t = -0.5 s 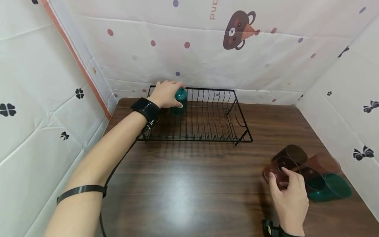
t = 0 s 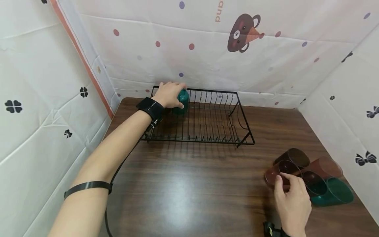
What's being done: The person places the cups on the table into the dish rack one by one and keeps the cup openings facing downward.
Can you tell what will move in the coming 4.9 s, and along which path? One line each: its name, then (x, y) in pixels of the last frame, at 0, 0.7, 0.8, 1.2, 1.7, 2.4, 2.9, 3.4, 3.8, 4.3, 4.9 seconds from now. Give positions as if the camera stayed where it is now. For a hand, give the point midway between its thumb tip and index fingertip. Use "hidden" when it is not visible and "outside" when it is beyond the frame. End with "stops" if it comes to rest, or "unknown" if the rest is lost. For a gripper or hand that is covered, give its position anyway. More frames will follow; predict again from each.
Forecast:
pink translucent plastic cup: (281, 173) (281, 173) (281, 173) (282, 173) (280, 172) (278, 172) (272, 170) (259, 168) (249, 167) (237, 166) (218, 165)
left hand: (187, 97) (186, 98) (186, 98) (186, 98) (187, 94) (195, 101) (204, 120) (214, 149) (220, 165) (222, 171) (212, 171)
right hand: (284, 178) (286, 178) (286, 178) (285, 178) (282, 178) (281, 176) (275, 175) (263, 173) (252, 173) (240, 173) (222, 173)

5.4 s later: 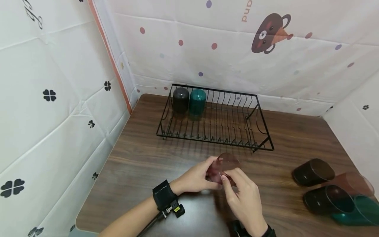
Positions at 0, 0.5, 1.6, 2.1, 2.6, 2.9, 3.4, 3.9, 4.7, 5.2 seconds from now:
pink translucent plastic cup: (223, 168) (220, 168) (221, 170) (219, 168) (218, 165) (217, 165) (214, 166) (215, 168) (217, 172) (216, 172)
left hand: (224, 175) (224, 173) (220, 175) (219, 170) (214, 163) (212, 160) (212, 159) (217, 164) (220, 171) (219, 172)
right hand: (224, 178) (224, 172) (227, 168) (232, 167) (230, 167) (227, 168) (220, 174) (216, 177) (213, 176) (213, 177)

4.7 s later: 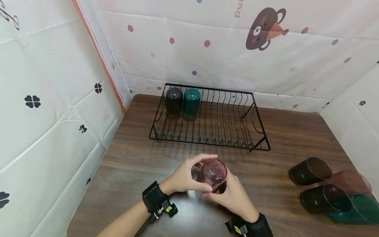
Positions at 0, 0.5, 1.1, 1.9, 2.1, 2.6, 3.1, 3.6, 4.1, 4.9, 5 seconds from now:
pink translucent plastic cup: (213, 175) (212, 174) (212, 174) (212, 175) (212, 173) (214, 173) (221, 163) (224, 141) (221, 117) (221, 109) (222, 108)
left hand: (215, 174) (215, 175) (215, 174) (216, 175) (215, 172) (217, 171) (223, 157) (224, 130) (221, 109) (221, 104) (221, 103)
right hand: (209, 180) (208, 180) (208, 180) (209, 180) (210, 178) (212, 180) (260, 176) (314, 169) (319, 170) (315, 170) (315, 171)

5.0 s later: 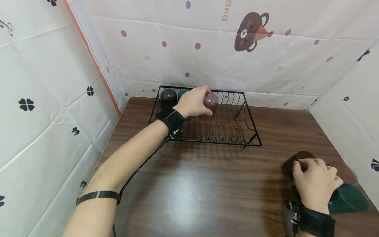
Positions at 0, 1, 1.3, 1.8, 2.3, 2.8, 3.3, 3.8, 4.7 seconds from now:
pink translucent plastic cup: (210, 103) (209, 101) (208, 101) (207, 100) (199, 103) stops
dark smoky plastic cup: (297, 163) (298, 163) (297, 162) (294, 162) (291, 161) (285, 163) (270, 165) (252, 165) (222, 165)
left hand: (213, 102) (209, 100) (208, 101) (210, 97) (215, 104) (216, 112) (223, 129) (224, 158) (204, 169)
right hand: (303, 163) (302, 166) (299, 166) (297, 166) (296, 165) (290, 166) (275, 169) (255, 171) (228, 173)

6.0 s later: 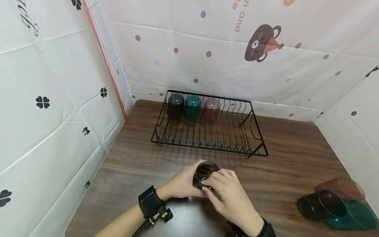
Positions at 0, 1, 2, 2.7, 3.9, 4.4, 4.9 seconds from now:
left hand: (213, 181) (211, 183) (207, 175) (201, 167) (203, 171) (206, 173) (206, 173)
right hand: (203, 190) (207, 176) (217, 170) (214, 172) (205, 180) stops

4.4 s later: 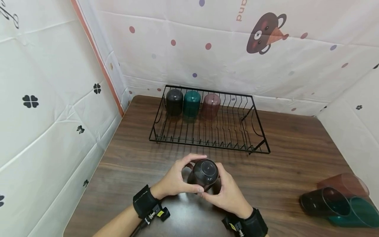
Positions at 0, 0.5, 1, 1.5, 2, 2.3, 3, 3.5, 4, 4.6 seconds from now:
dark smoky plastic cup: (204, 174) (204, 174) (205, 175) (206, 174) (206, 173) (207, 172) (208, 174) (218, 164) (221, 143) (224, 124)
left hand: (206, 173) (207, 173) (207, 173) (207, 172) (207, 172) (209, 172) (211, 169) (220, 159) (224, 137) (229, 118)
right hand: (203, 181) (204, 180) (204, 178) (206, 177) (206, 177) (207, 177) (219, 179) (261, 185) (323, 200) (329, 207)

